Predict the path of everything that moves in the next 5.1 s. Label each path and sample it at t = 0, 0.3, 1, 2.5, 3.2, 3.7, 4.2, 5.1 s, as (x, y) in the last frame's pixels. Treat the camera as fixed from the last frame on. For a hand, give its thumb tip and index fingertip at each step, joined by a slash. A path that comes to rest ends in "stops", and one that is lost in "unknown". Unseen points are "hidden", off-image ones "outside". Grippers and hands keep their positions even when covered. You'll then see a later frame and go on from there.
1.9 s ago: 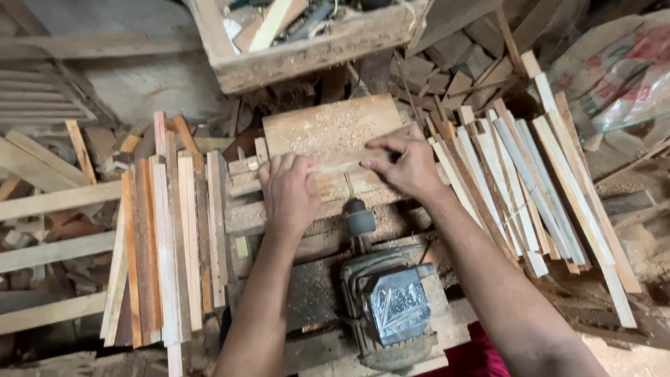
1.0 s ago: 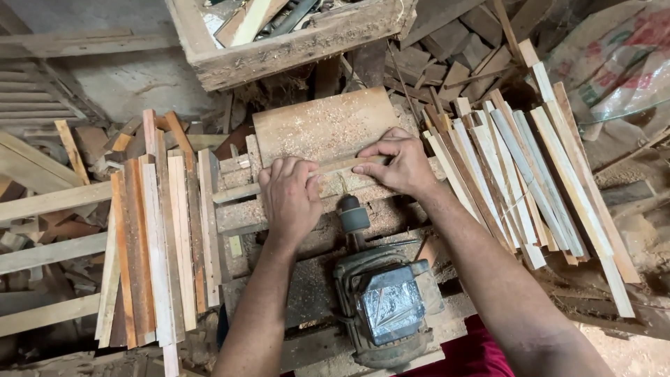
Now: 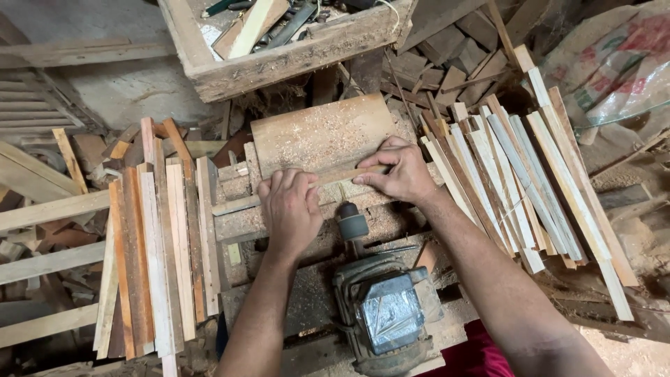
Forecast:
pale tan wooden strip with drilled holes: (303, 186) (302, 183) (288, 185) (277, 184) (272, 192) (272, 195) (270, 195) (258, 196)
right hand: (356, 178)/(361, 166) (356, 177)/(364, 158) (353, 175)/(356, 162) (354, 174)/(353, 161) (352, 176)/(352, 165) (353, 179)/(353, 167) (354, 174)/(358, 162) (347, 178)/(347, 166)

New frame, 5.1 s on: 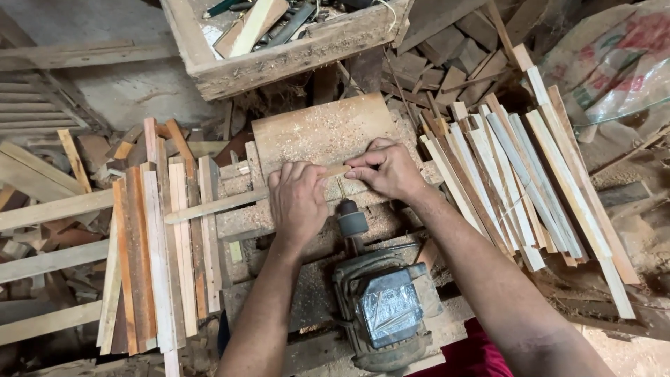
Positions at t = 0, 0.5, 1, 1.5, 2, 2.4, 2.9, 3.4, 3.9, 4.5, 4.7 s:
pale tan wooden strip with drilled holes: (259, 194) (259, 195) (257, 199) (224, 212) (111, 245) (140, 260) stops
grayish-white wooden strip: (528, 184) (528, 184) (528, 184) (528, 184) (528, 184) (528, 184) (528, 184) (528, 184) (517, 174) (438, 174) (395, 175)
left hand: (318, 183)/(323, 177) (320, 184)/(322, 180) (321, 186)/(324, 179) (228, 201)/(233, 192) (136, 295)/(126, 303) (148, 289)/(123, 288) (394, 197)/(389, 162) (492, 215)/(486, 199) (502, 220)/(493, 200) (376, 163)/(380, 151) (335, 177)/(337, 167)
right hand: (346, 176)/(346, 164) (348, 178)/(348, 167) (347, 179)/(347, 168) (277, 161)/(285, 171) (114, 222)/(124, 228) (157, 227)/(166, 217) (416, 179)/(419, 174) (505, 215)/(509, 209) (530, 204)/(539, 205) (480, 188)/(478, 177) (438, 181)/(436, 166)

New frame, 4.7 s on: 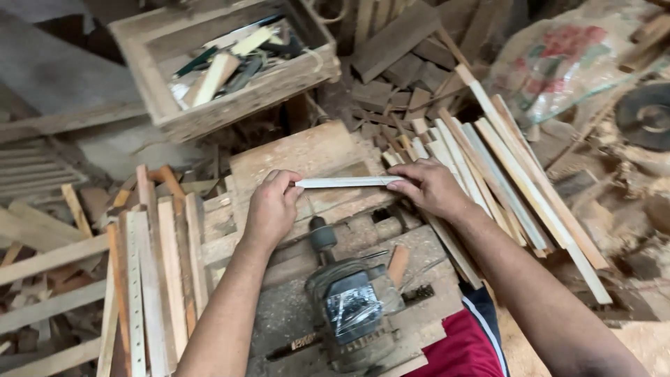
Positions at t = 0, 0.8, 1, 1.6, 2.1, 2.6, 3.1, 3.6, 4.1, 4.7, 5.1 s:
grayish-white wooden strip: (354, 182) (368, 165) (370, 154) (347, 173) (353, 172) (353, 172) (354, 173) (354, 176) (355, 178) (344, 176) (344, 177)
left hand: (301, 189)/(301, 181) (295, 192)/(299, 188) (298, 186)/(301, 180) (295, 198)/(294, 189) (295, 201)/(295, 193) (292, 198)/(293, 189) (293, 198)/(294, 193) (294, 199)/(296, 195) (295, 204)/(297, 200) (287, 201)/(285, 193) (289, 202)/(287, 197)
right hand: (390, 183)/(388, 170) (450, 161)/(453, 146) (371, 167)/(377, 164) (321, 189)/(324, 173) (318, 189)/(323, 177) (321, 187)/(326, 176) (321, 188)/(329, 178) (322, 190)/(330, 181) (322, 192)/(331, 183) (326, 187)/(334, 175) (326, 191)/(335, 178)

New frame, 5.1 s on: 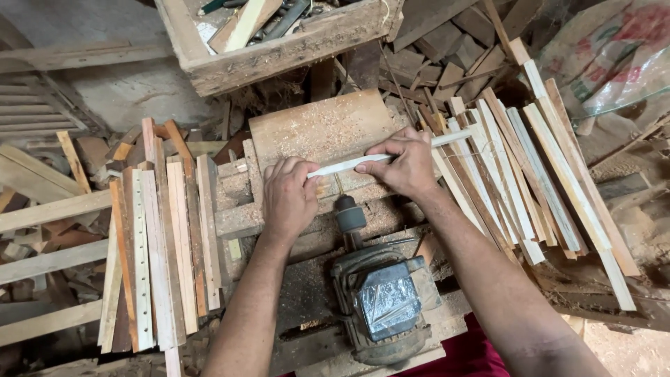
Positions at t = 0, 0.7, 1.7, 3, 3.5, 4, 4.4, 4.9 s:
grayish-white wooden strip: (381, 156) (382, 157) (369, 161) (358, 162) (361, 171) (346, 162) (344, 162) (346, 171)

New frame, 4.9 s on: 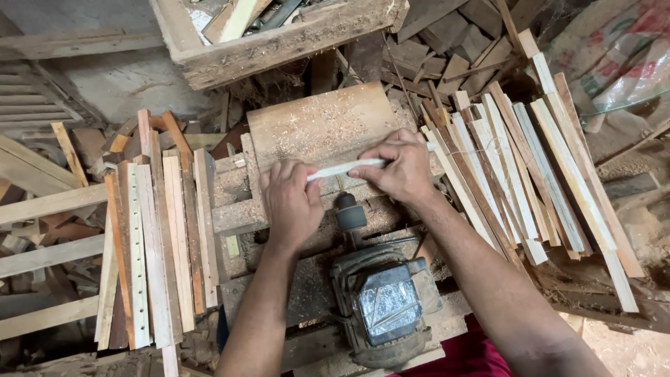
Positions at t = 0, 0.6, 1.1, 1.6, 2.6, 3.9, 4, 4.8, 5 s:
grayish-white wooden strip: (347, 168) (332, 161) (333, 166) (318, 160) (316, 171) (299, 176) (300, 176) (285, 175) (285, 177)
left hand: (314, 178)/(316, 174) (313, 173)/(312, 166) (313, 177)/(313, 170) (301, 171)/(303, 164) (315, 173)/(318, 171) (315, 174)/(314, 172) (314, 174)/(315, 172) (316, 170)/(318, 165) (316, 170)/(318, 166)
right hand: (352, 168)/(362, 159) (352, 164)/(362, 152) (353, 168)/(363, 156) (354, 159)/(361, 143) (355, 168)/(360, 158) (354, 167)/(358, 156) (354, 168)/(358, 157) (350, 166)/(351, 153) (350, 165)/(351, 154)

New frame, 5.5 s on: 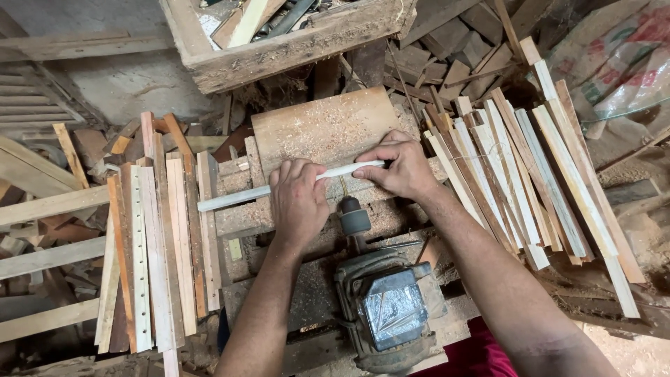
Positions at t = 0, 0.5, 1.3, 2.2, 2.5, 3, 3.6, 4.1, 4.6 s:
grayish-white wooden strip: (290, 183) (281, 178) (274, 185) (263, 186) (260, 187) (260, 190) (260, 191) (239, 195) (193, 226)
left hand: (322, 178)/(324, 174) (312, 175)/(314, 167) (320, 177)/(321, 172) (322, 175)/(327, 166) (323, 174)/(324, 169) (323, 177)/(325, 173) (324, 176)/(323, 170) (247, 200)/(240, 191) (207, 249)/(195, 246)
right hand: (357, 172)/(360, 162) (359, 166)/(362, 147) (356, 170)/(358, 159) (356, 167)/(353, 157) (354, 168)/(354, 160) (353, 171)/(354, 164) (351, 169)/(350, 160) (238, 163)/(248, 173) (179, 208)/(186, 206)

